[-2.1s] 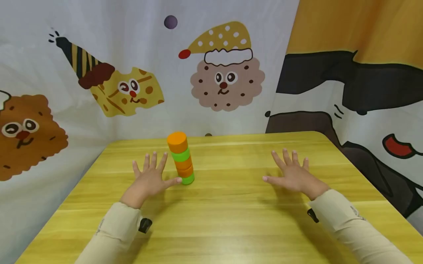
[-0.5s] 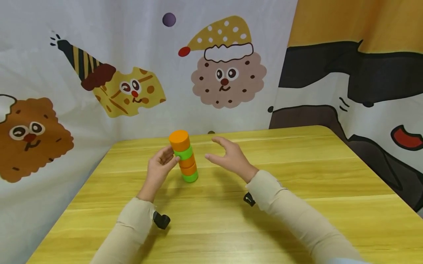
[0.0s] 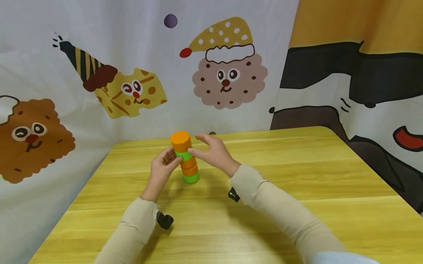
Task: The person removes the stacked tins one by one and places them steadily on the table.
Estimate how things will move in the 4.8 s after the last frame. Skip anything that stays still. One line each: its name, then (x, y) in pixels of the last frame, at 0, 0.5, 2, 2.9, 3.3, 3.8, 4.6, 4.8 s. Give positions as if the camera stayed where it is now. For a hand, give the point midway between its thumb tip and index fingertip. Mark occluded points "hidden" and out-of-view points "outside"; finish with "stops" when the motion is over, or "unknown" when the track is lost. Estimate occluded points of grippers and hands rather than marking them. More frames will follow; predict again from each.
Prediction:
orange round tin: (181, 142) (181, 142) (189, 134) (210, 150) (210, 162) (211, 170) (213, 174) (213, 175)
right hand: (192, 142) (182, 139) (189, 133) (210, 150) (210, 162) (211, 170) (213, 174) (214, 175)

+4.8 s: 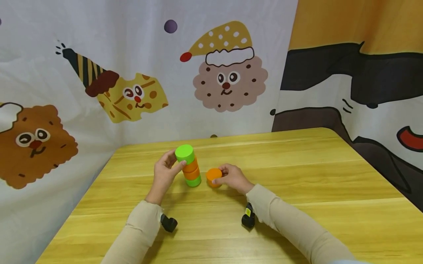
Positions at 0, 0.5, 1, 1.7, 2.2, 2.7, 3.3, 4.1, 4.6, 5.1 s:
green round tin: (185, 154) (185, 154) (185, 154) (185, 155) (185, 154) (187, 153) (203, 149) (222, 160) (231, 165) (233, 172)
right hand: (216, 178) (216, 178) (203, 158) (185, 149) (183, 151) (186, 150) (202, 147) (222, 158) (231, 163) (234, 171)

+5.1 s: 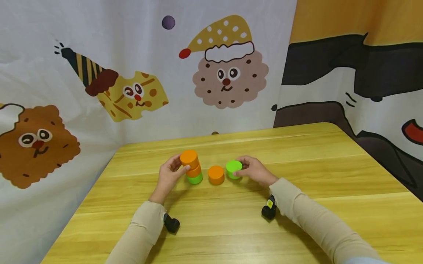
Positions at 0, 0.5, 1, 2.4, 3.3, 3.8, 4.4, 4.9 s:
orange round tin: (190, 159) (190, 159) (190, 159) (190, 157) (191, 158) (192, 156) (207, 152) (231, 151)
right hand: (235, 168) (234, 172) (235, 172) (192, 155) (189, 156) (191, 155) (206, 152) (231, 151)

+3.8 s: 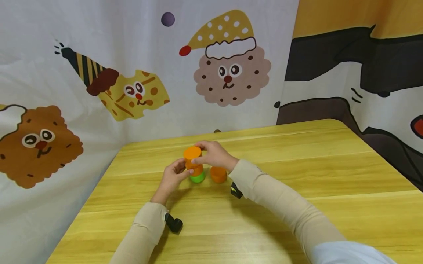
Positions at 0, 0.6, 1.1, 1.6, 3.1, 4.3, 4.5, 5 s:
orange round tin: (193, 155) (208, 152) (232, 151) (245, 155) (256, 169) stops
left hand: (193, 164) (192, 165) (192, 165) (192, 165) (192, 165) (198, 172) stops
right hand: (192, 154) (208, 151) (233, 150) (246, 155) (258, 167) (200, 160) (197, 162) (194, 164)

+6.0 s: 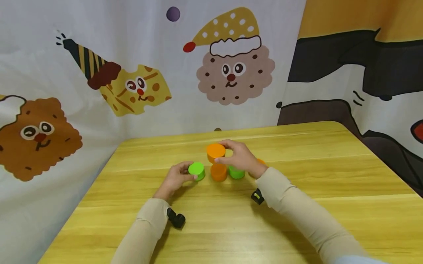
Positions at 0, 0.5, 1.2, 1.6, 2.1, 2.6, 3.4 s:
orange round tin: (216, 153) (246, 156) (270, 160) (276, 161) (277, 166) stops
right hand: (216, 153) (246, 157) (271, 160) (277, 160) (279, 165) stops

